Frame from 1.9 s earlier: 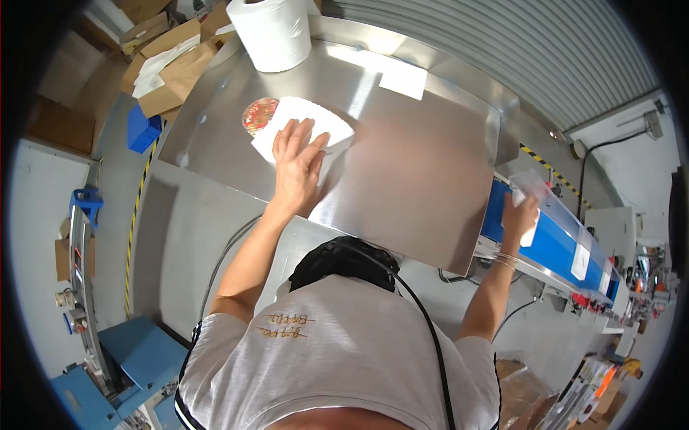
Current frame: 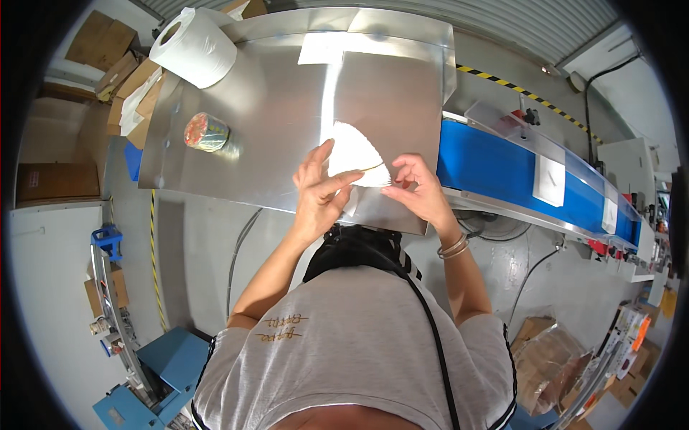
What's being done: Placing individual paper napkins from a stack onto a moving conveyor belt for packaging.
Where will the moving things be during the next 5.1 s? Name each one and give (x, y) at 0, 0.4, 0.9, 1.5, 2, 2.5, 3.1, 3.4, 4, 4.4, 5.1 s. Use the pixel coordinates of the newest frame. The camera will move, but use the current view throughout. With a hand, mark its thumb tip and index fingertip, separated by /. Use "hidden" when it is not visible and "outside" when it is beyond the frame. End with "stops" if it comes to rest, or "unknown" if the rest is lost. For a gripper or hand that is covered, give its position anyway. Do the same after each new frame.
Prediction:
small white napkin stack: (353, 156) (346, 151) (347, 151) (346, 146) (343, 143) (340, 140) (337, 142) (329, 141) (325, 131) (386, 156) (472, 198)
folded white napkin bundle: (372, 176) (415, 180) (589, 211) (589, 211) (589, 211) (589, 211) (589, 211) (589, 211) hidden hidden hidden
folded white napkin bundle: hidden hidden hidden (456, 164) (593, 223) (593, 223) (593, 223) (593, 223) (593, 223) (593, 223) hidden
folded white napkin bundle: hidden hidden hidden hidden hidden (463, 149) (612, 219) stops
folded white napkin bundle: hidden hidden hidden hidden hidden hidden hidden (317, 157) (391, 158) (531, 176) (621, 241)
left hand: (345, 190)/(360, 174) (346, 185)/(347, 156) (341, 181)/(351, 164) (338, 173)/(339, 150) (336, 173)/(347, 156) (329, 165)/(330, 143) (326, 164)/(334, 149) (325, 171)/(337, 152) (314, 157)/(317, 144) (355, 176)/(374, 166) (451, 187)/(465, 182)
right hand: (386, 191)/(395, 164) (420, 172)/(422, 164) (469, 169)/(484, 146) (469, 155)/(472, 155) (388, 170)/(392, 138) (477, 146)/(479, 149) (364, 156)/(365, 129) (351, 161)/(346, 145) (410, 151)/(413, 145) (540, 168)/(547, 166) (482, 186)/(476, 169)

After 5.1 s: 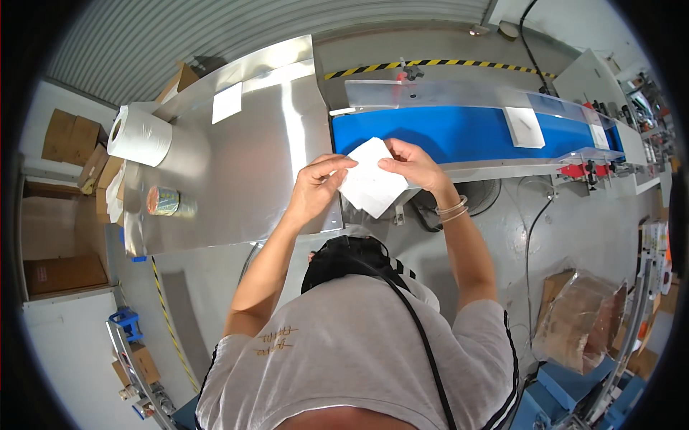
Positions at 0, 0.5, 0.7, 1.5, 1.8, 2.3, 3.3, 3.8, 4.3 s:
small white napkin stack: (372, 177) (466, 126) (495, 126) (495, 126) hidden hidden hidden hidden hidden
left hand: (343, 175)/(354, 165) (325, 183)/(327, 167) (320, 179)/(321, 170) (325, 178)/(328, 178) (342, 168)/(346, 164) (345, 160)/(348, 155) (373, 425)/(381, 427) outside/(412, 428) outside/(392, 427)
right hand: (379, 162)/(372, 149) (480, 114)/(488, 113) (512, 137)/(524, 138) (387, 274)/(386, 275) (358, 313)/(358, 311) (302, 344)/(306, 343) (293, 384)/(293, 380) (265, 348)/(265, 346) (295, 343)/(295, 338)

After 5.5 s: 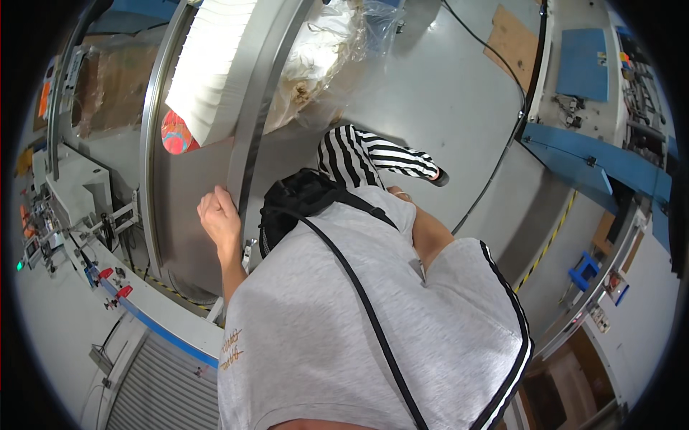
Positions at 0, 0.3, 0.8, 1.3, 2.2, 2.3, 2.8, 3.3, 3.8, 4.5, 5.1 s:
red can: (179, 132) (179, 132) (179, 132) (179, 132) (179, 132) (179, 132) (187, 122) (175, 127) (161, 158) stops
cream and blue can: hidden outside outside outside outside outside outside outside outside outside (208, 2)
left hand: (220, 187)/(226, 196) (220, 190)/(225, 197) (214, 192)/(222, 199) (219, 185)/(225, 188) (239, 172)/(238, 176) (238, 170)/(235, 173) (209, 131)/(171, 120) (202, 118)/(171, 110) (260, 115)/(223, 104) (259, 110)/(226, 105) (259, 111)/(227, 108)
right hand: (377, 199)/(378, 199) (385, 201)/(386, 202) (383, 174)/(385, 174) (373, 172)/(376, 172) (337, 79)/(337, 83) (299, 76)/(296, 69) (226, 121)/(216, 112) (240, 106)/(227, 103) (233, 104)/(208, 96) (231, 3)/outside (214, 5)/outside

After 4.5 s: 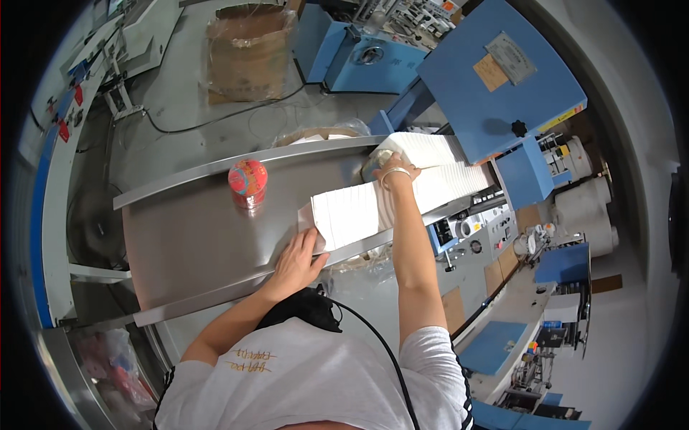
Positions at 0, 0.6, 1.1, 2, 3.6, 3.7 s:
long white napkin stack: (382, 204) (382, 204) (382, 204) (399, 204) stops
left hand: (326, 256)/(315, 229) (323, 255)/(312, 230) (322, 256)/(305, 223) (302, 235)/(283, 217) stops
right hand: (372, 174)/(396, 157) (369, 164)/(377, 153) (392, 231)/(394, 232) (435, 210)/(439, 204) (440, 198)/(439, 194) (439, 196)/(437, 194)

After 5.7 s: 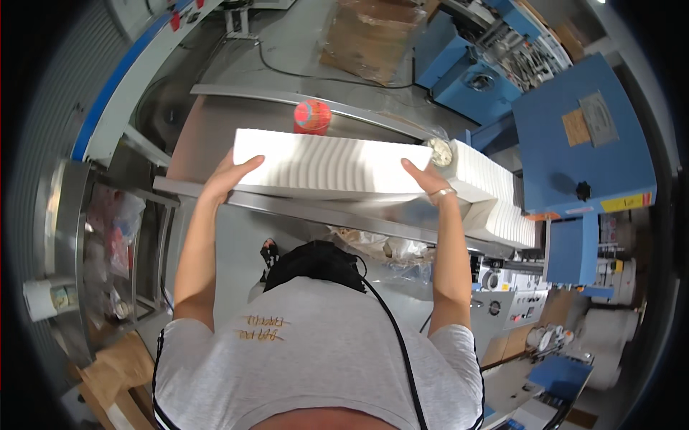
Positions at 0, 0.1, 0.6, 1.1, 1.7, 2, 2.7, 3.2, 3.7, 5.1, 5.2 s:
long white napkin stack: (332, 164) (327, 165) (343, 161) (353, 168) (351, 170) (329, 163) (273, 163) (269, 152) (167, 136) (43, 229) (44, 226)
red can: (312, 117) (312, 117) (296, 117) (479, 189) (468, 215) (468, 215) (468, 215) (468, 215) hidden hidden hidden
left hand: (262, 158)/(249, 143) (263, 160)/(251, 144) (263, 163)/(255, 153) (256, 157)/(244, 140) (258, 160)/(244, 144) (254, 151)/(245, 145) (207, 137)/(216, 138) (233, 156)/(231, 139) (153, 156)/(148, 144) (61, 261)/(71, 274) (61, 256)/(74, 263)
right hand: (402, 162)/(415, 154) (401, 164)/(430, 160) (286, 124)/(305, 105) (465, 188)/(496, 178) (441, 173)/(441, 176) (428, 162)/(424, 166) (406, 178)/(392, 182) (352, 180)/(362, 166) (281, 122)/(298, 101) (54, 201)/(59, 195) (54, 205)/(58, 198)

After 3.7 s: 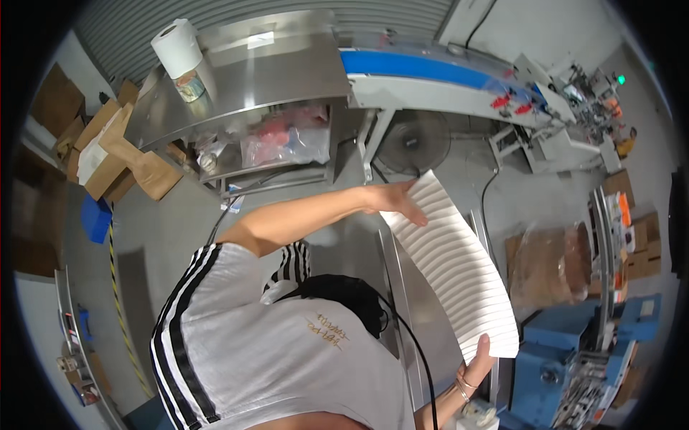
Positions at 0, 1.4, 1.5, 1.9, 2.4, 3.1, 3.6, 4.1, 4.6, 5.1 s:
long white napkin stack: (458, 258) (268, 58) (271, 58) (279, 58) (271, 53) (279, 43) stops
folded white napkin bundle: hidden hidden hidden hidden hidden hidden hidden (346, 7) (374, 47) outside
left hand: (422, 224)/(418, 188) (239, 81)/(229, 95) (246, 80)/(243, 98) (299, 95)/(304, 103) (321, 91)/(325, 91) (337, 78)/(344, 84) (335, 76)/(327, 56) (326, 77)/(328, 64) (315, 78)/(315, 63) (316, 75)/(320, 67)
right hand: (484, 334)/(498, 324) (294, 42)/(300, 44) (289, 42)/(296, 43) (244, 59)/(247, 49) (224, 77)/(212, 69) (342, 90)/(335, 74) (334, 79)/(330, 67) (339, 76)/(334, 66) (382, 60)/(387, 70) (342, 74)/(335, 62)

